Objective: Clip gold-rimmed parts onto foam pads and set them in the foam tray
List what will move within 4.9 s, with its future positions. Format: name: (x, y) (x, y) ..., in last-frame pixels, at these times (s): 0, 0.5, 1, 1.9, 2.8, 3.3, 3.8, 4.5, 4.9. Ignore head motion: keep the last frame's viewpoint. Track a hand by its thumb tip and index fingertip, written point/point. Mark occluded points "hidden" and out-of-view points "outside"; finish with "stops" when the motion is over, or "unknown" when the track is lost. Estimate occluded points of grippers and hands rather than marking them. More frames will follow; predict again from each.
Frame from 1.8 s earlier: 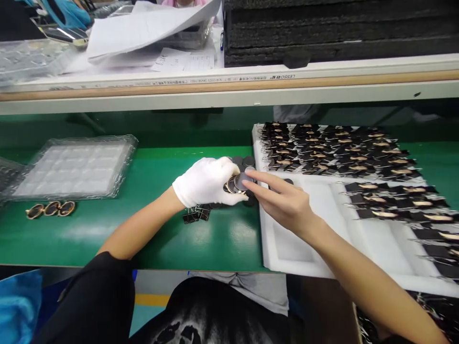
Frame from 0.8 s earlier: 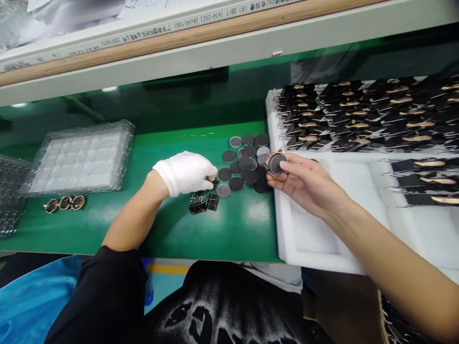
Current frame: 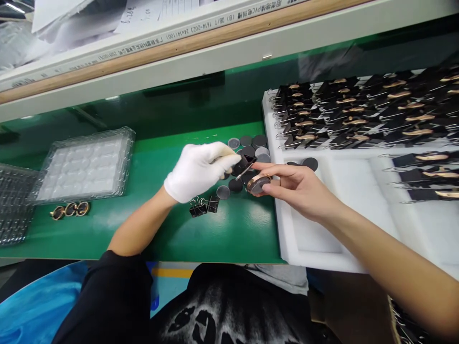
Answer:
gold-rimmed watch case: (258, 183) (264, 186) (267, 193) (283, 177) (290, 166) (266, 188) (274, 191) (290, 172) (289, 176)
round dark foam pad: (260, 186) (266, 190) (267, 197) (282, 179) (293, 167) (266, 193) (274, 196) (292, 172) (290, 179)
black binder clip: (241, 167) (252, 178) (255, 182) (266, 182) (304, 156) (287, 184) (292, 186) (311, 160) (306, 166)
black binder clip: hidden hidden hidden hidden (207, 200) (258, 174) (264, 179) (267, 185) (272, 185)
left hand: (237, 157)/(231, 164) (253, 192)/(217, 187) (259, 195)/(224, 195) (260, 190)/(236, 200) (209, 198)/(195, 197) (252, 175)/(236, 180) (260, 200)/(228, 194) (260, 197)/(233, 199) (265, 198)/(239, 203)
right hand: (261, 187)/(256, 179) (262, 195)/(259, 186) (263, 202)/(259, 194) (276, 181)/(271, 171) (289, 164)/(288, 161) (260, 197)/(269, 183) (265, 210)/(277, 187) (285, 169)/(296, 159) (280, 176)/(293, 164)

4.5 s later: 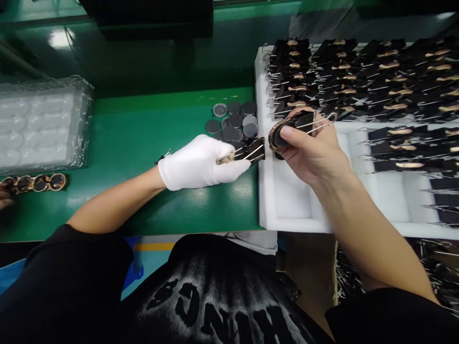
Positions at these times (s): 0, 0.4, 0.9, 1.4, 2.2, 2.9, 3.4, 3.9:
gold-rimmed watch case: (279, 138) (275, 145) (279, 137) (286, 164) outside (448, 170) (443, 184) (443, 184)
round dark foam pad: (281, 138) (279, 145) (278, 142) (269, 165) hidden hidden hidden hidden
black binder clip: (303, 122) (297, 129) (298, 130) (288, 169) (458, 169) hidden hidden hidden
black binder clip: (255, 150) (259, 151) (259, 147) (257, 159) (418, 178) (403, 176) (403, 181) (403, 181)
left hand: (246, 164)/(217, 167) (250, 165)/(223, 171) (253, 153)/(235, 168) (249, 153)/(248, 148) (248, 167)/(248, 155) (213, 166)/(222, 156) (177, 152)/(186, 130) (186, 184)/(180, 158)
right hand: (276, 131)/(286, 124) (270, 139)/(281, 131) (265, 154)/(282, 132) (286, 178)/(262, 136) (432, 183)/(402, 176) (425, 179)/(391, 174) (430, 194)/(415, 172) (290, 168)/(278, 153)

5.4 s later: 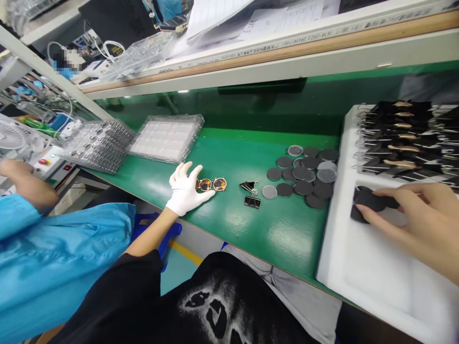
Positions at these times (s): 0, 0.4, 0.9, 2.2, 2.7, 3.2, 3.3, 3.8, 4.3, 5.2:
gold-rimmed watch case: (219, 184) (225, 168) (259, 157) (340, 175) (355, 175) (334, 190) (333, 192) (371, 168) (356, 173) (361, 174)
round dark foam pad: (367, 201) (379, 201) (322, 180) (334, 188) (341, 189) (321, 206) (319, 208) (364, 174) (350, 180) (364, 177)
black binder clip: (248, 186) (248, 186) (248, 186) (264, 161) (331, 171) (306, 195) (305, 197) (327, 175) (330, 184) (361, 193)
black binder clip: (252, 203) (252, 203) (252, 203) (252, 203) (252, 203) (252, 203) (252, 203) (252, 203) (255, 201) (262, 197)
left hand: (213, 193)/(201, 168) (225, 180)/(226, 159) (254, 174)/(250, 157) (264, 165)/(250, 166) (311, 167)/(289, 180) (302, 212)/(266, 193) (300, 213)/(266, 196) (313, 186)/(280, 186) (319, 199)/(284, 198) (264, 194)/(249, 191)
right hand: (366, 208)/(375, 195) (372, 212)/(385, 198) (324, 180)/(317, 168) (329, 188)/(328, 182) (337, 190)/(337, 182) (314, 209)/(308, 206) (314, 210)/(308, 208) (361, 170)/(358, 168) (347, 179)/(348, 173) (357, 173)/(354, 175)

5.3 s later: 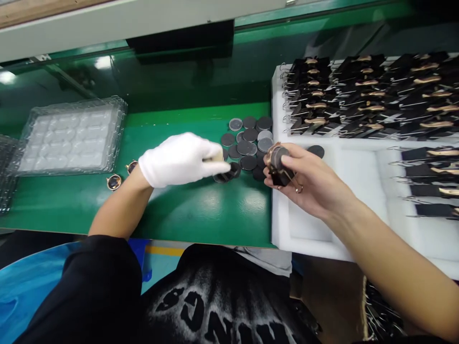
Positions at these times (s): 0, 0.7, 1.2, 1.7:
gold-rimmed watch case: (278, 158) (267, 182) (292, 173) (287, 174)
round dark foam pad: (280, 158) (270, 184) (293, 176) (288, 179)
black binder clip: (282, 177) (299, 173) (313, 170) (308, 174)
black binder clip: (228, 173) (257, 166) (269, 176) (266, 178)
left hand: (228, 167)/(212, 171) (255, 181)/(224, 180) (259, 186)/(235, 194) (256, 187)/(237, 188)
right hand: (275, 158)/(270, 155) (259, 188)/(254, 179) (288, 178)/(286, 168) (290, 186)/(282, 171)

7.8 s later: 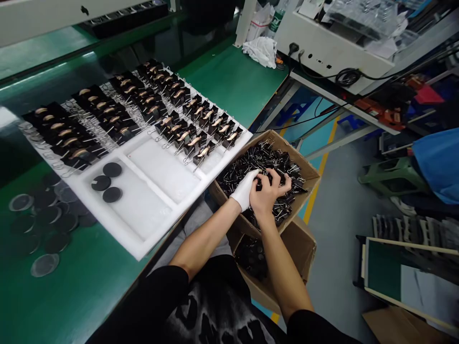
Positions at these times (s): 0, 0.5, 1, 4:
handful of black binder clips: (267, 182) (301, 161) outside outside

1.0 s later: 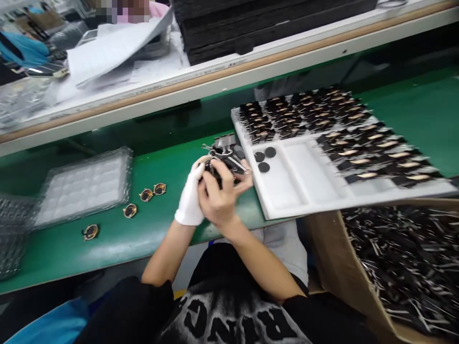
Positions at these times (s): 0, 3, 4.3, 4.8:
handful of black binder clips: (219, 166) (205, 183) stops
handful of black binder clips: hidden (395, 261) outside (350, 116)
left hand: (204, 165)/(213, 158) (408, 253)/(380, 259) unknown
right hand: (208, 180)/(202, 175) (417, 261)/(407, 257) outside/(454, 217) (366, 95)/(345, 89)

